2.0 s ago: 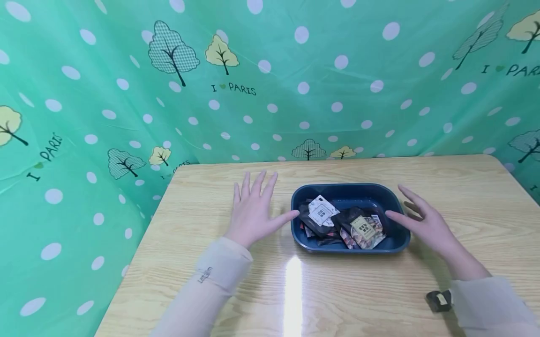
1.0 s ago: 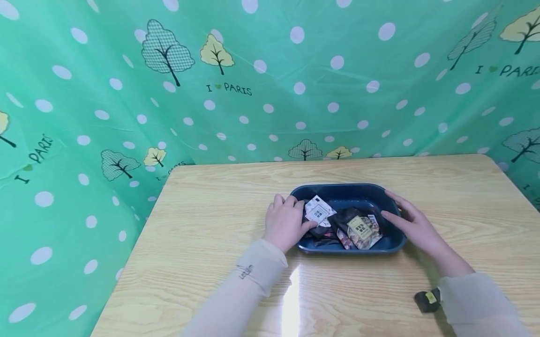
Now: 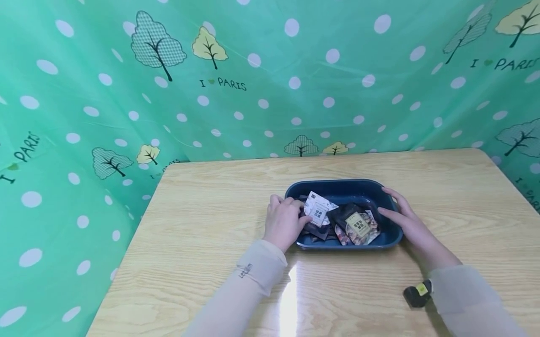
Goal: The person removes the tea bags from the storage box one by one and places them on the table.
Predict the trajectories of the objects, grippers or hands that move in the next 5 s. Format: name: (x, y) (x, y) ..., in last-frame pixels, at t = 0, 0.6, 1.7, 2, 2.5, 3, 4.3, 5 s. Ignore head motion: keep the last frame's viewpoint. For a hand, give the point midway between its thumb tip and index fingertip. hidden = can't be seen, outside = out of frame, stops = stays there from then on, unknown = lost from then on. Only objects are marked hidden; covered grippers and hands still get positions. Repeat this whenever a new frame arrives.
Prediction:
white-label tea bag: (316, 213) (313, 209) (299, 214) (307, 221) (307, 238) (305, 265) (293, 278) (293, 276)
left hand: (305, 213) (300, 208) (284, 203) (293, 211) (298, 237) (299, 268) (286, 276) (285, 266)

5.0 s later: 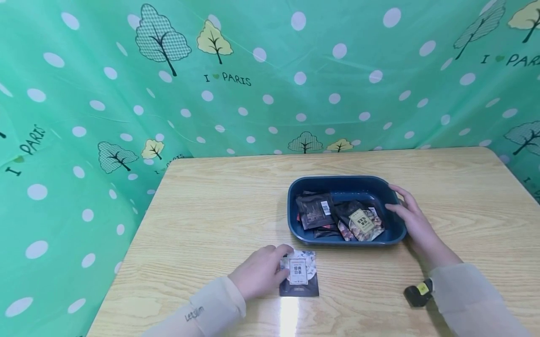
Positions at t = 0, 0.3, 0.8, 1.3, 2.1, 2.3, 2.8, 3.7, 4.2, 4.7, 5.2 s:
white-label tea bag: (299, 273) (308, 280) stops
orange-label tea bag: (343, 226) (343, 226) (343, 226) (343, 226) (344, 225) (344, 226) (346, 224) (344, 222) (349, 205) (344, 196) (347, 208)
left hand: (288, 263) (292, 257) (307, 247) (326, 232) (336, 212) (338, 212) (342, 209) (338, 205) (333, 196) (324, 190) (326, 197)

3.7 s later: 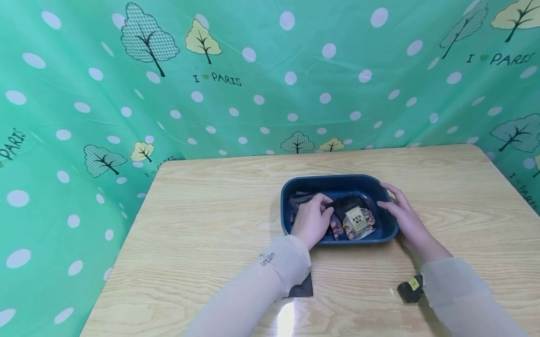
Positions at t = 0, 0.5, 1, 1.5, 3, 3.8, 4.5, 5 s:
orange-label tea bag: (337, 221) (341, 204) (336, 195) (339, 207) (331, 272) stops
left hand: (330, 205) (325, 195) (316, 190) (318, 197) (318, 258) (309, 266) (307, 263) (316, 257)

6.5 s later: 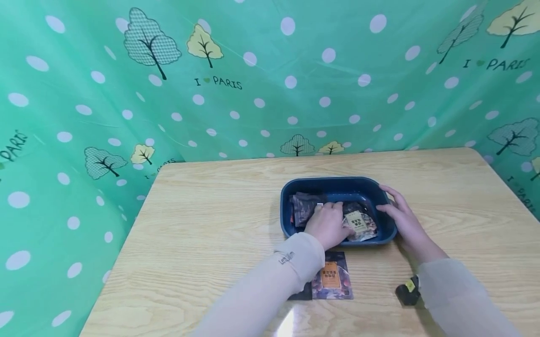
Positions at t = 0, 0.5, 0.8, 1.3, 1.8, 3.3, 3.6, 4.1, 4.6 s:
yellow-label tea bag: (358, 222) (359, 221) (360, 219) (359, 218) (354, 214) (299, 242) (278, 252) (259, 269) (254, 275)
left hand: (347, 216) (347, 214) (347, 211) (346, 212) (339, 198) (280, 224) (260, 235) (245, 255) (240, 260)

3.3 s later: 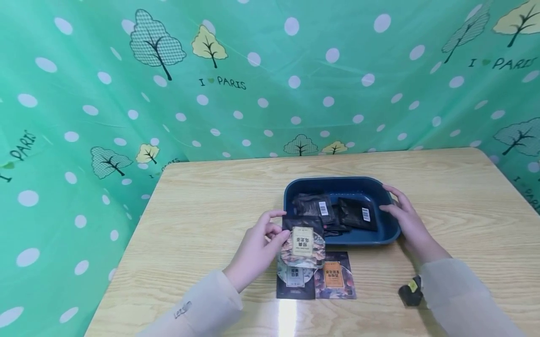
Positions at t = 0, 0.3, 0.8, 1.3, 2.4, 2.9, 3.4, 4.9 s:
yellow-label tea bag: (303, 242) (281, 251) (263, 268) (258, 274) (257, 275) (264, 289) stops
left hand: (284, 224) (264, 235) (248, 254) (243, 259) (243, 257) (256, 239) (290, 215) (319, 213)

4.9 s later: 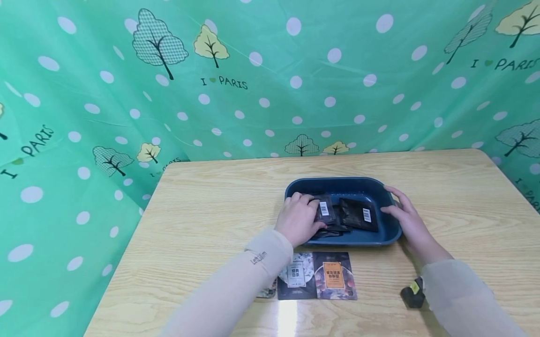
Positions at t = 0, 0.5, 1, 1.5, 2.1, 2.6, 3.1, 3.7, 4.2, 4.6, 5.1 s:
green-label tea bag: hidden hidden hidden hidden hidden hidden hidden (324, 205) (330, 203) (323, 203) (309, 210)
left hand: (320, 214) (320, 215) (320, 217) (320, 218) (315, 213) (314, 208) (317, 205) (322, 205) (324, 200) (314, 203) (301, 210)

